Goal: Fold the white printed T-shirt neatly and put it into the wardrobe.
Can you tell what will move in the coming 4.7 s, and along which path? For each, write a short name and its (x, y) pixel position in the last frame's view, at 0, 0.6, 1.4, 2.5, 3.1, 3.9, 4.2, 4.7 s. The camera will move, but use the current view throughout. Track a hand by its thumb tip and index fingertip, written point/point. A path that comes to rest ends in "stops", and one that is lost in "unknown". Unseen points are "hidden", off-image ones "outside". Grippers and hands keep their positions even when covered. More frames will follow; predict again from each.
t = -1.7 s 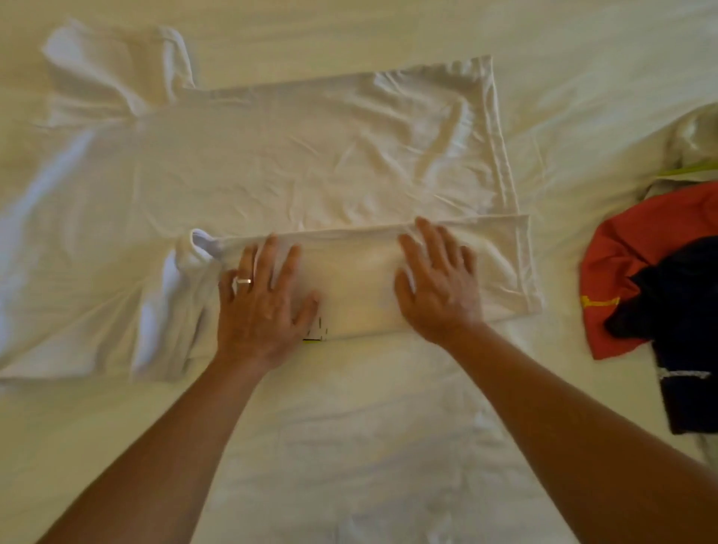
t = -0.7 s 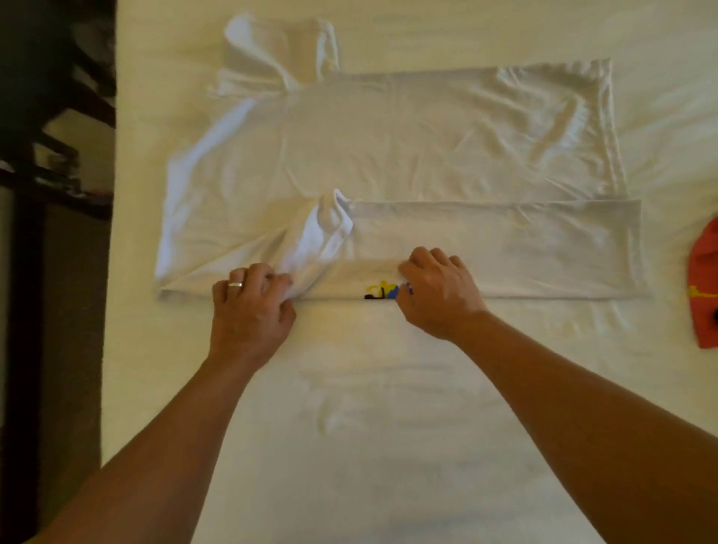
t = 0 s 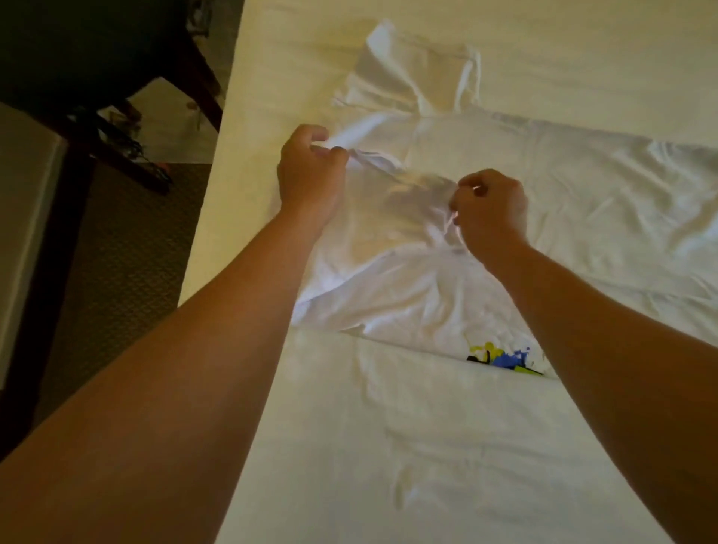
white printed T-shirt: (510, 241) (489, 237) (479, 237) (480, 236) (509, 241) (505, 248) (506, 245) (517, 245)
left hand: (339, 153)/(333, 136) (298, 263)/(285, 257) (274, 291)/(259, 266) (335, 299)/(306, 263) (279, 291)/(282, 265) (332, 327)/(325, 288) (351, 346)/(342, 291) (362, 321)/(383, 298)
right hand: (466, 191)/(457, 186) (394, 188)/(378, 164) (371, 188)/(371, 165) (397, 158)/(391, 156) (465, 325)/(451, 316) (439, 326)/(447, 297) (474, 352)/(481, 306) (673, 404)/(654, 357)

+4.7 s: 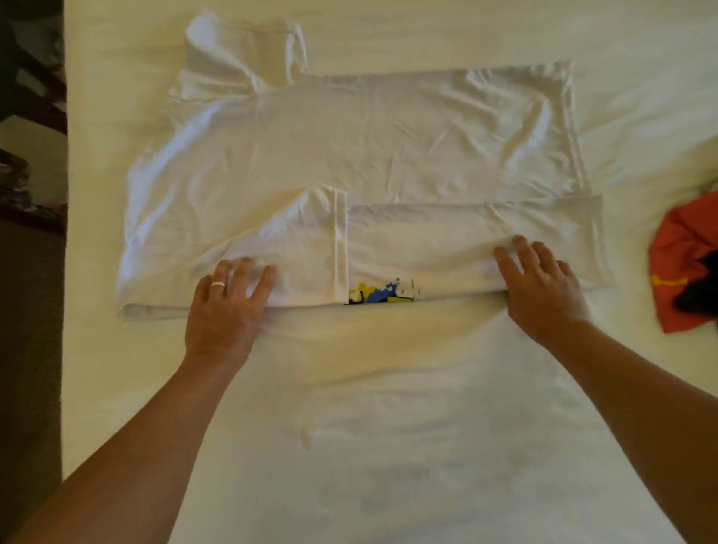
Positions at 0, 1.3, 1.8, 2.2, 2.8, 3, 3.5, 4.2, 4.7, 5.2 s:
white printed T-shirt: (357, 191) (390, 350) (382, 327) (381, 325) (392, 369) (390, 379) (398, 381) (383, 375) (394, 376) (347, 395)
left hand: (243, 296)/(260, 270) (296, 487)/(265, 466) (316, 253)/(313, 234) (302, 233)/(302, 218) (308, 338)/(314, 350) (314, 366)/(317, 378) (374, 375)/(357, 367) (430, 348)/(401, 308) (256, 447)/(246, 412) (140, 411)/(130, 398)
right hand: (529, 294)/(509, 259) (549, 401)/(547, 384) (518, 211)/(502, 203) (518, 192)/(508, 178) (595, 305)/(583, 298) (608, 342)/(596, 337) (577, 334)/(580, 328) (530, 307)/(544, 268) (315, 278)/(328, 261) (285, 266)/(288, 264)

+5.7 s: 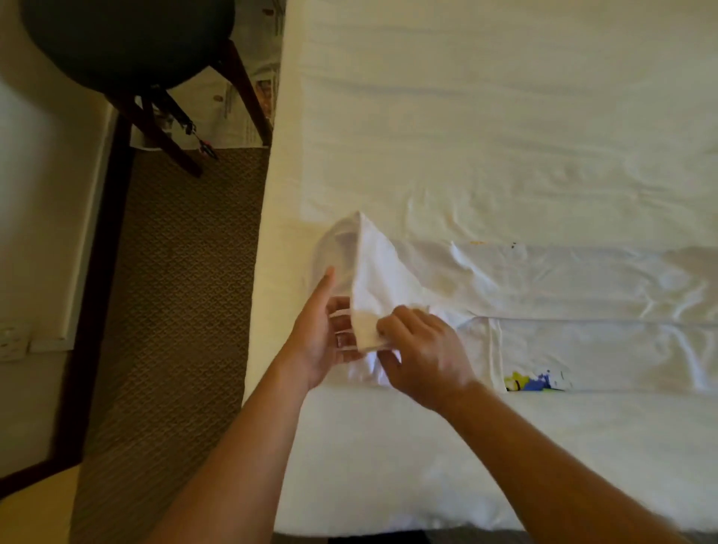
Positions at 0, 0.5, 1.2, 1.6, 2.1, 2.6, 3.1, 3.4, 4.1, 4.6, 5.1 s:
white printed T-shirt: (522, 317) (525, 333) (542, 339) (516, 320) (507, 308) (511, 316) (518, 320) (526, 321) (521, 307) (515, 311) (532, 317)
left hand: (343, 272)/(373, 305) (374, 371)/(372, 375) (333, 326)/(334, 334) (337, 237)/(314, 228) (366, 261)/(353, 236) (353, 281)/(343, 249) (346, 297)/(347, 272) (353, 277)/(348, 283) (352, 239)/(347, 245) (396, 282)/(379, 250) (466, 316)/(459, 289)
right hand: (386, 338)/(389, 337) (452, 341)/(469, 332) (469, 312)/(466, 313) (442, 252)/(436, 244) (421, 260)/(425, 253) (386, 330)/(401, 315) (375, 379)/(381, 378) (432, 328)/(434, 335) (481, 244)/(478, 244) (432, 284)/(439, 256) (537, 292)/(534, 278)

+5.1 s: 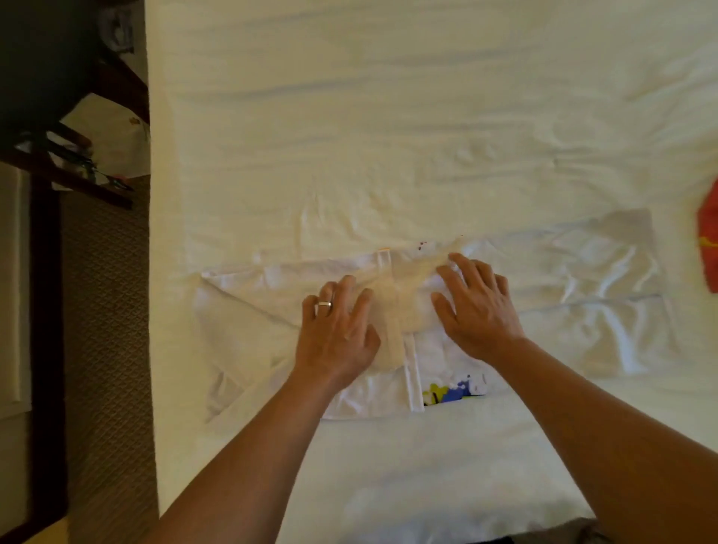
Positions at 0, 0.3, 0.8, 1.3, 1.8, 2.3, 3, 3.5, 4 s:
white printed T-shirt: (432, 325) (432, 325) (456, 319) (476, 320) (385, 338) (294, 354) (284, 353) (316, 338) (316, 342)
left hand: (365, 334)/(359, 304) (495, 358)/(492, 331) (656, 373)/(639, 335) (674, 338)/(654, 345) (466, 398)/(458, 399) (279, 408)/(262, 428) (191, 424)/(181, 413) (267, 332)/(240, 298) (277, 374)/(251, 333)
right hand: (437, 295)/(441, 276) (578, 261)/(573, 257) (625, 234)/(613, 201) (629, 225)/(632, 223) (415, 267)/(423, 262) (255, 281)/(260, 282) (206, 275)/(215, 280) (344, 305)/(350, 263) (359, 358)/(362, 313)

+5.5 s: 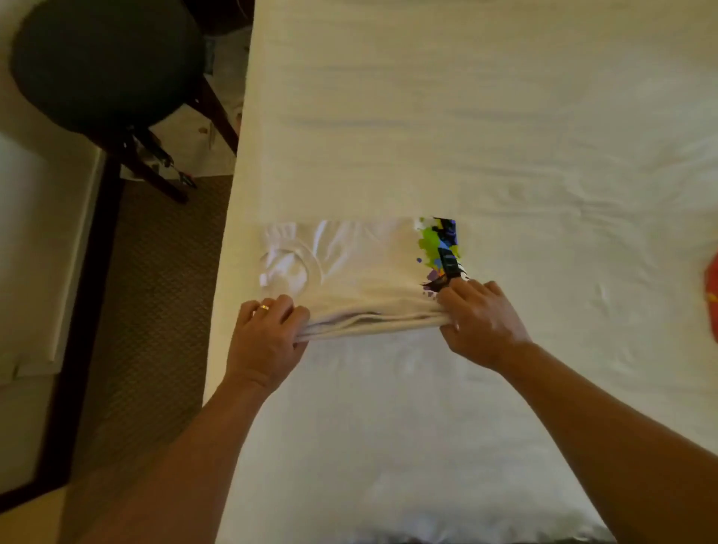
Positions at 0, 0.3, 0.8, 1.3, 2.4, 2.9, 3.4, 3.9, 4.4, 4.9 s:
white printed T-shirt: (365, 278) (361, 333) (362, 331) (362, 331) (366, 334) (319, 341) outside hidden hidden hidden
left hand: (295, 325)/(295, 318) (289, 403)/(293, 401) (351, 331)/(337, 300) (356, 330)/(342, 289) (296, 314)/(282, 302) (198, 306)/(192, 281) outside unknown
right hand: (451, 316)/(447, 306) (461, 398)/(447, 383) (397, 329)/(403, 307) (386, 336)/(397, 301) (443, 316)/(447, 314) (449, 281)/(448, 280) (321, 432)/(349, 502) unknown

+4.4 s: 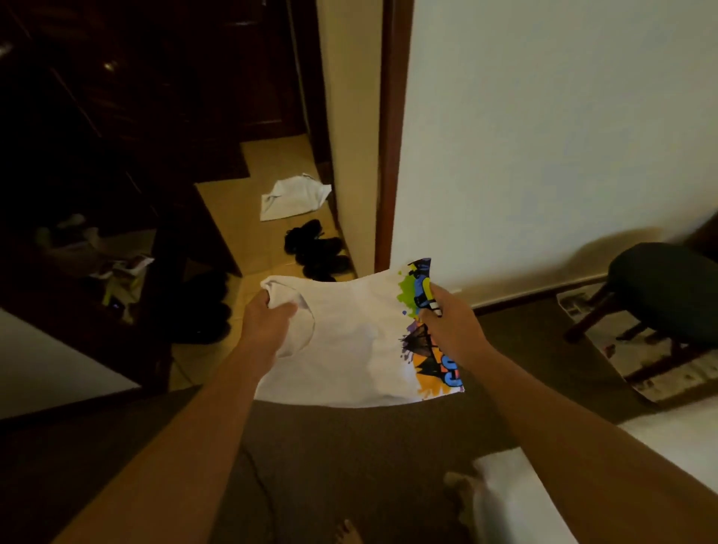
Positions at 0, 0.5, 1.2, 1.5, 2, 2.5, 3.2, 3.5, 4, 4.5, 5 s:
white printed T-shirt: (357, 340) (267, 268) (244, 179) (240, 148) (239, 111) (236, 86) (203, 71) (182, 69) (152, 62) (108, 81) (85, 134)
left hand: (293, 300)/(277, 286) (200, 236)/(200, 231) (195, 155)/(195, 153) (197, 126)/(201, 122) (201, 92)/(204, 88) (200, 69)/(198, 64) (169, 57)/(166, 56) (148, 55)/(142, 56) (119, 50)/(112, 55) (78, 72)/(66, 79) (61, 129)/(48, 136)
right hand: (423, 307)/(425, 283) (326, 235)/(329, 217) (282, 156)/(287, 150) (277, 132)/(283, 127) (272, 98)/(276, 95) (263, 73)/(260, 70) (224, 58)/(219, 57) (197, 53)/(193, 52) (159, 48)/(153, 47) (106, 66)/(95, 64) (78, 117)/(66, 116)

